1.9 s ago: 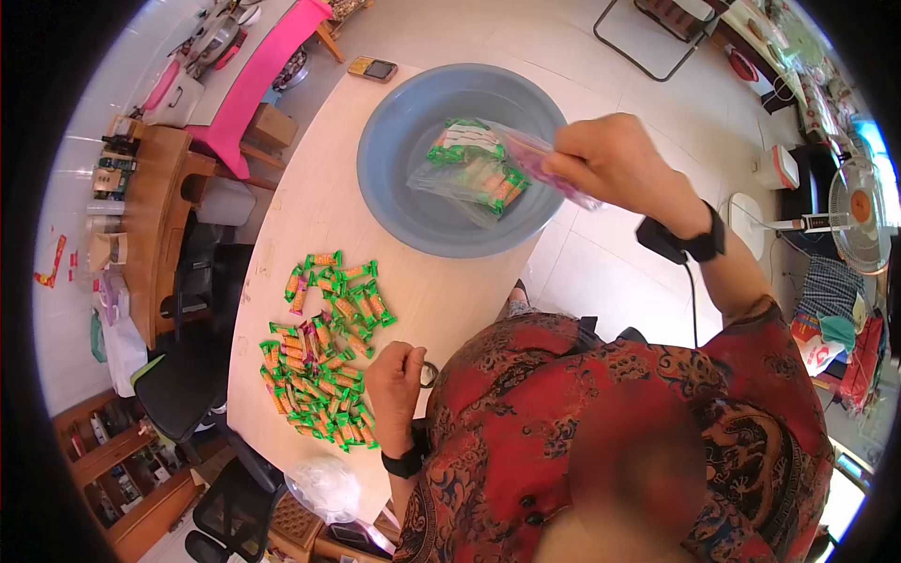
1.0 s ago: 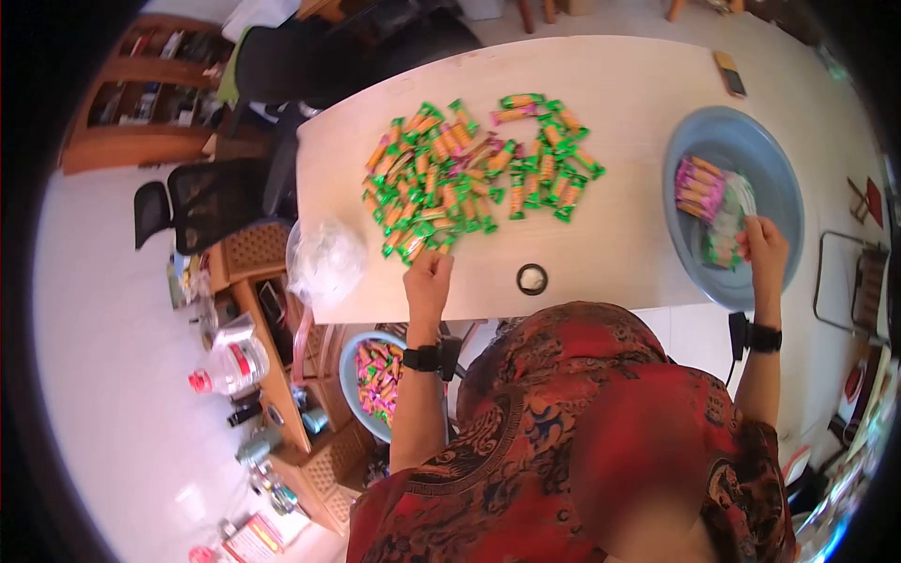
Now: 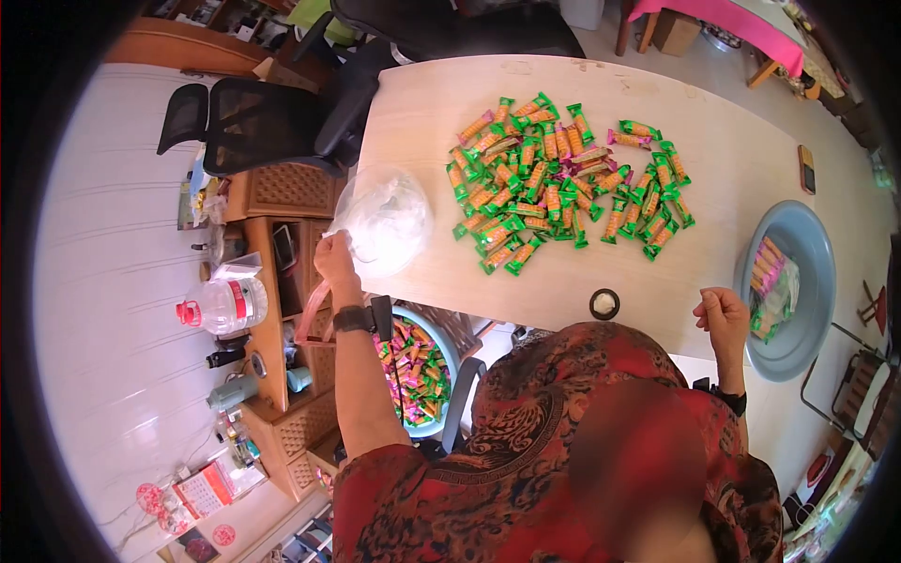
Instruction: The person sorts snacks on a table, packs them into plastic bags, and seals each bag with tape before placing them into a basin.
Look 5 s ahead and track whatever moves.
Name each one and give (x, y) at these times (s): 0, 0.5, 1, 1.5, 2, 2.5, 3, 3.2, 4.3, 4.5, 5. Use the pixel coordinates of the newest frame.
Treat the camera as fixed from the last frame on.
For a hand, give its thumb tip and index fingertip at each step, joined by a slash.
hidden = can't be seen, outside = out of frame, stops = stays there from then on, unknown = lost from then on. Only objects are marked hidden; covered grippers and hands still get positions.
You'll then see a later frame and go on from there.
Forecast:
clear zip bag with white label: hidden (347, 267) (553, 251) (695, 287) (694, 307) (689, 319) (683, 281) (685, 275) (646, 287) (650, 290) (647, 275)
bundle of clear plastic bags: (383, 221) (380, 224) (385, 241) (381, 215) (381, 210) (375, 194) (384, 195) stops
left hand: (341, 233)/(345, 237) (327, 266)/(334, 267) (537, 307)/(537, 307) (412, 207)/(363, 194) (428, 223)/(385, 204) (414, 206)/(386, 180) (384, 187)/(358, 174) (471, 198)/(462, 187) (637, 287)/(633, 263) (623, 282)/(620, 269) (558, 257)/(550, 259)
right hand: (706, 290)/(701, 295) (691, 294)/(686, 299) (661, 295)/(636, 265) (693, 283)/(688, 264) (692, 304)/(694, 292) (690, 311)/(688, 305) (695, 276)/(684, 259) (692, 275)/(677, 256) (682, 290)/(670, 276) (688, 287)/(679, 269) (693, 281)/(685, 260)

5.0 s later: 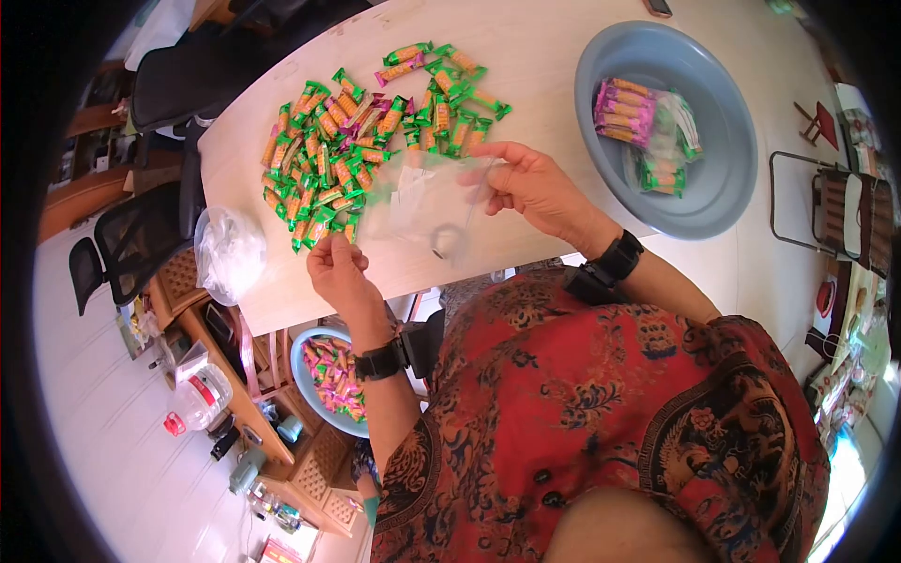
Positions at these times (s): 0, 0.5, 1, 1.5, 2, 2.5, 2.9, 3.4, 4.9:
clear zip bag with white label: (422, 200) (465, 171) (471, 176) (460, 180) (454, 184) (451, 196) (473, 194) (533, 182) (536, 134)
left hand: (339, 233)/(334, 238) (455, 214)/(439, 181) (472, 218)/(454, 185) (447, 210)/(440, 181) (441, 205)/(439, 195) (431, 241)/(426, 227) (442, 226)/(441, 220) (378, 195)/(347, 162) (411, 112)/(414, 79)
right hand: (487, 175)/(472, 156) (499, 164)/(493, 150) (492, 171)/(500, 184) (475, 196)/(490, 198) (476, 206)/(490, 184) (493, 202)/(497, 191) (515, 218)/(523, 215) (568, 200)/(571, 204) (574, 159)/(580, 163)

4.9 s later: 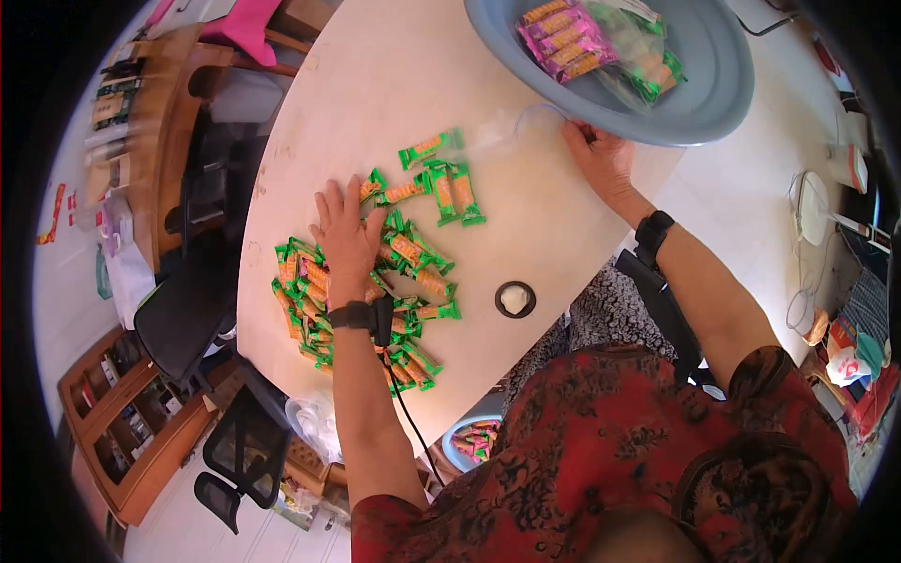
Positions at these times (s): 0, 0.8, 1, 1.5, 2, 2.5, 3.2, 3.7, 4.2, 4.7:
clear zip bag with white label: (507, 132) (504, 134) (504, 134) (545, 109) (432, 154) (415, 155) (409, 178) (410, 173) (407, 167) (408, 161)
green-wrapped snack bar: hidden hidden hidden hidden hidden (396, 208) (459, 219) (432, 190) (388, 185) (381, 166)

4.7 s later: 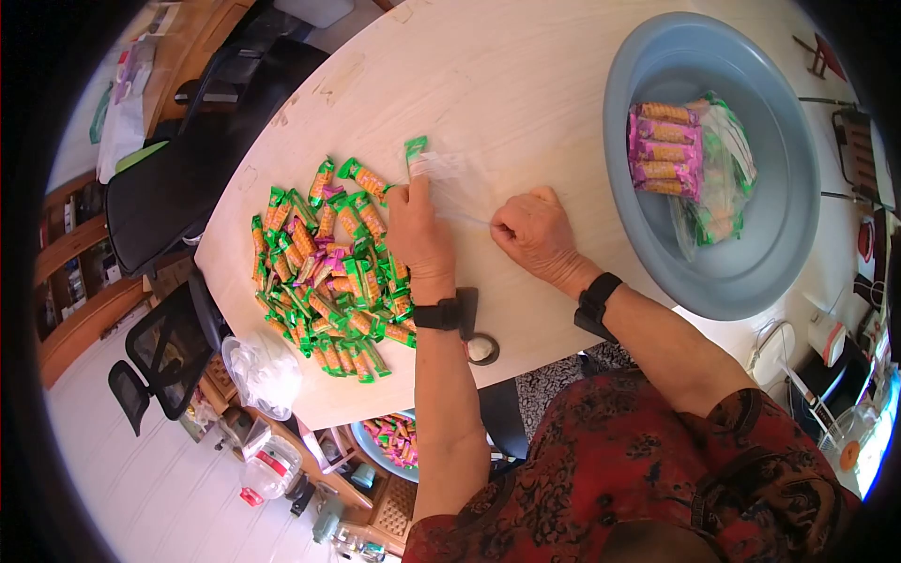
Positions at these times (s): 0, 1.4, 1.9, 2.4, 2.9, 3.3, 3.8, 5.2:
green-wrapped snack bar: (366, 180) (466, 249) (453, 202) (444, 165) (435, 157) stops
green-wrapped snack bar: (369, 217) (369, 217) (369, 217) (369, 217) (369, 217) (371, 214) (417, 254) (465, 245)
left hand: (423, 205)/(421, 174) (465, 286)/(479, 269) (457, 238)/(464, 219) (447, 204)/(451, 172) (435, 207)/(440, 171) (364, 218)/(355, 190) (400, 281)/(392, 269) (464, 276)/(463, 282)

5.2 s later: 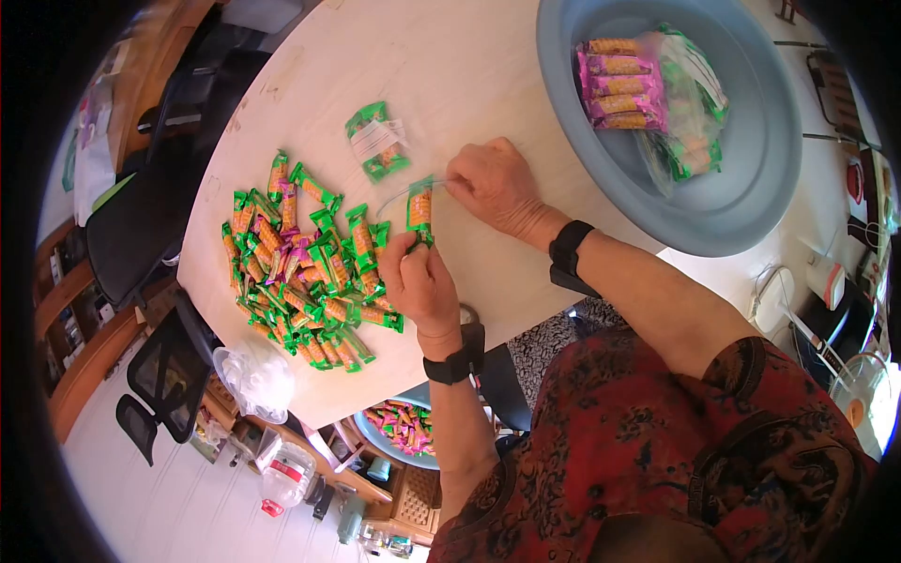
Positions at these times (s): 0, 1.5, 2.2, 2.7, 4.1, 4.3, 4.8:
clear zip bag with white label: (391, 149) (392, 124) (394, 142) (394, 143) (395, 125) (396, 122) (397, 139)
green-wrapped snack bar: (420, 211) (394, 114) (401, 123) (401, 123) hidden hidden hidden
green-wrapped snack bar: (315, 189) (315, 189) (309, 171) (423, 242) (419, 122) stops
left hand: (425, 243)/(423, 249) (405, 152)/(402, 124) (328, 189)/(323, 167) (436, 279)/(438, 262) (420, 156)/(420, 127) (421, 145)/(422, 116) (383, 217)/(363, 188)

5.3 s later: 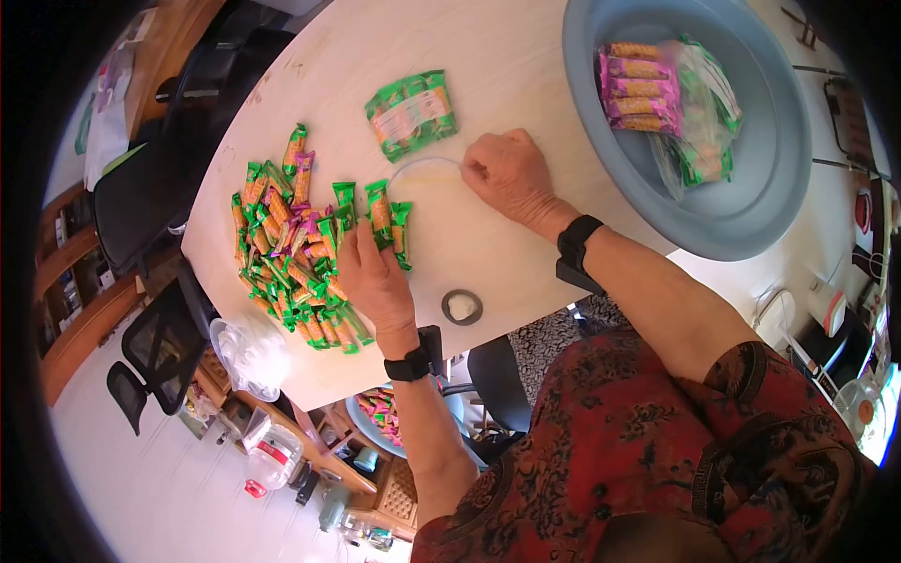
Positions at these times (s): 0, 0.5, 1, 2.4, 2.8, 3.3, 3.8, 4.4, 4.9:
green-wrapped snack bar: (379, 213) (377, 227) (430, 187) (401, 141) (404, 124) hidden hidden hidden hidden
green-wrapped snack bar: hidden hidden hidden hidden hidden hidden (335, 226) (419, 220) (421, 202)
left hand: (382, 246)/(369, 220) (393, 265)/(383, 253) (433, 216)/(431, 214) (406, 164)/(405, 165) (396, 153)/(387, 127) (386, 190)/(368, 159) (345, 229)/(330, 208) (400, 248)/(393, 243) (421, 230)/(419, 232)

